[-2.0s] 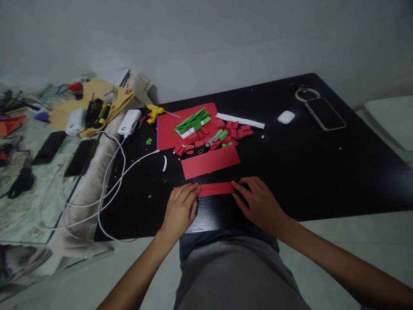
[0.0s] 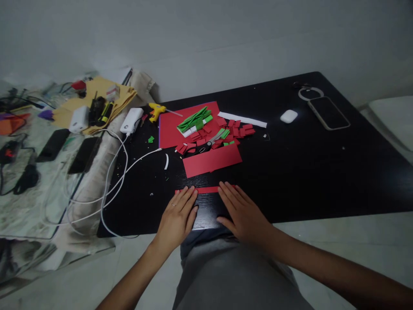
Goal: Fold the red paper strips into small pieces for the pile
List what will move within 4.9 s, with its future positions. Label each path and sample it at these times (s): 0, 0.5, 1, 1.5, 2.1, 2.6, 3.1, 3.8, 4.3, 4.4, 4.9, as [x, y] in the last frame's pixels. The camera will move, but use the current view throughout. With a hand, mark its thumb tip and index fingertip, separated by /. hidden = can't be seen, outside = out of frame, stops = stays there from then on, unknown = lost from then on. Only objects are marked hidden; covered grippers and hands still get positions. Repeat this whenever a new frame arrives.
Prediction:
narrow red paper strip: [207, 189] [204, 190] [203, 192] [205, 154] [207, 148] [218, 157] stops
left hand: [195, 209]/[200, 191] [181, 210]/[183, 192] [180, 208]/[180, 191] [177, 148]/[172, 139] [214, 155]/[211, 154] [221, 162]/[216, 161] [219, 157]/[217, 165] [218, 155]/[215, 167] [217, 155]/[212, 155] [216, 155]/[213, 154] [215, 157]/[210, 152]
right hand: [218, 216]/[215, 190] [225, 212]/[223, 188] [227, 198]/[223, 191] [229, 165]/[222, 162] [214, 169]/[216, 152] [218, 156]/[219, 158] [219, 156]/[220, 158] [219, 155]/[220, 159] [218, 157]/[218, 157] [218, 157]/[217, 156] [220, 158]/[223, 152]

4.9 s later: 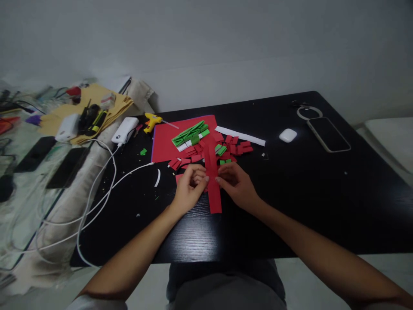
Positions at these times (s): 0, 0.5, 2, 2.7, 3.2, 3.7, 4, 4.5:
narrow red paper strip: [212, 178] [212, 178] [208, 171] [211, 173] [212, 174] [213, 178] [214, 173] [219, 186]
left hand: [210, 178]/[205, 172] [212, 184]/[211, 169] [203, 173]/[204, 174] [211, 179]/[204, 183] [209, 179]/[205, 184] [215, 187]/[211, 186] [213, 185]/[211, 184] [210, 188]/[216, 182]
right hand: [215, 179]/[219, 173] [211, 187]/[212, 169] [217, 175]/[218, 167] [220, 172]/[222, 166] [220, 172]/[222, 171] [218, 177]/[217, 174] [223, 171]/[220, 156] [216, 183]/[213, 179]

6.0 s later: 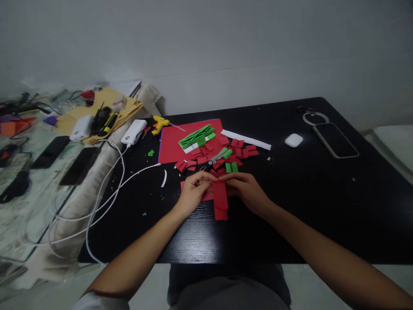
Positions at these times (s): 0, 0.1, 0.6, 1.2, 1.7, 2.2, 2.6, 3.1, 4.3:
narrow red paper strip: [221, 198] [221, 198] [218, 186] [211, 181] [216, 178] stops
left hand: [213, 181]/[216, 181] [213, 181]/[217, 181] [213, 176]/[208, 173] [212, 173]/[208, 176] [216, 178]/[212, 179] [216, 178]/[210, 180] [216, 178]/[210, 182] [216, 179]/[210, 183] [215, 180]/[213, 172]
right hand: [223, 180]/[220, 179] [225, 178]/[220, 178] [216, 189]/[216, 187] [215, 192]/[217, 188] [222, 178]/[224, 172] [224, 177]/[224, 174] stops

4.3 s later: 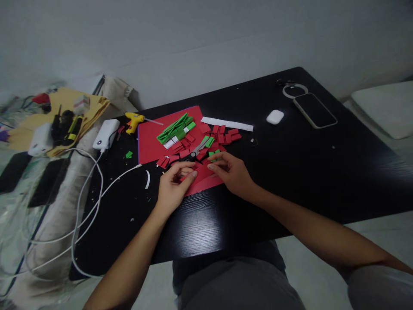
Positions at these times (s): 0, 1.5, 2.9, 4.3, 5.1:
narrow red paper strip: [203, 171] [203, 184] [204, 176] [205, 162] [196, 167]
left hand: [197, 173]/[196, 165] [203, 174]/[202, 174] [199, 173]/[197, 172] [196, 168]/[195, 172] [179, 161]/[180, 167]
right hand: [208, 165]/[207, 161] [206, 172]/[205, 167] [208, 165]/[208, 166] [216, 153]/[217, 153] [206, 166]/[211, 167]

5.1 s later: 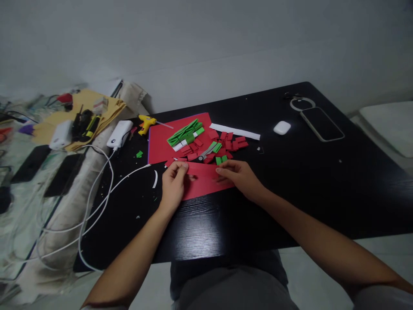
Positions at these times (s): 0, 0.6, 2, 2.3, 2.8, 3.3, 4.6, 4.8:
narrow red paper strip: [203, 171] [202, 182] [214, 188] [215, 189] [215, 190] [215, 191] [213, 190] [210, 187]
left hand: [188, 163]/[188, 169] [192, 165]/[192, 171] [200, 175]/[204, 168] [203, 177]/[207, 174] [202, 178]/[206, 175] [204, 178]/[206, 176] [208, 176]/[203, 179] [205, 174]/[203, 176]
right hand: [214, 170]/[218, 171] [207, 193]/[209, 187] [207, 186]/[206, 183] [207, 185]/[205, 185] [208, 187]/[206, 186] [207, 189]/[207, 187] [206, 193]/[208, 190] [206, 198]/[204, 191]

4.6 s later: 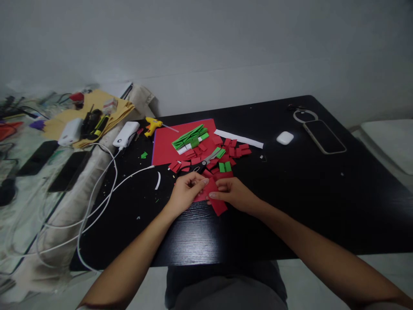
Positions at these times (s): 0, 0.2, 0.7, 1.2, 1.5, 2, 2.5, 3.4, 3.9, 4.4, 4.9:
narrow red paper strip: [215, 195] [213, 192] [223, 173] [215, 171] [209, 175] [209, 173] [209, 174] [210, 174] [208, 174] [209, 181] [203, 197]
left hand: [211, 181]/[206, 184] [208, 178]/[205, 181] [218, 189]/[214, 190] [202, 174]/[200, 178] [194, 170]/[194, 173] [194, 169]/[193, 173] [193, 168]/[192, 173] [195, 169]/[193, 174] [193, 169]/[191, 173] [197, 178]/[199, 178] [209, 182]/[205, 187]
right hand: [208, 198]/[210, 195] [208, 202]/[206, 196] [217, 178]/[217, 170] [224, 166]/[226, 169] [218, 174]/[218, 175] [220, 170]/[220, 174] [221, 169]/[221, 172] [223, 168]/[224, 169] [220, 169]/[221, 174] [220, 170]/[222, 174] [211, 185]/[213, 187]

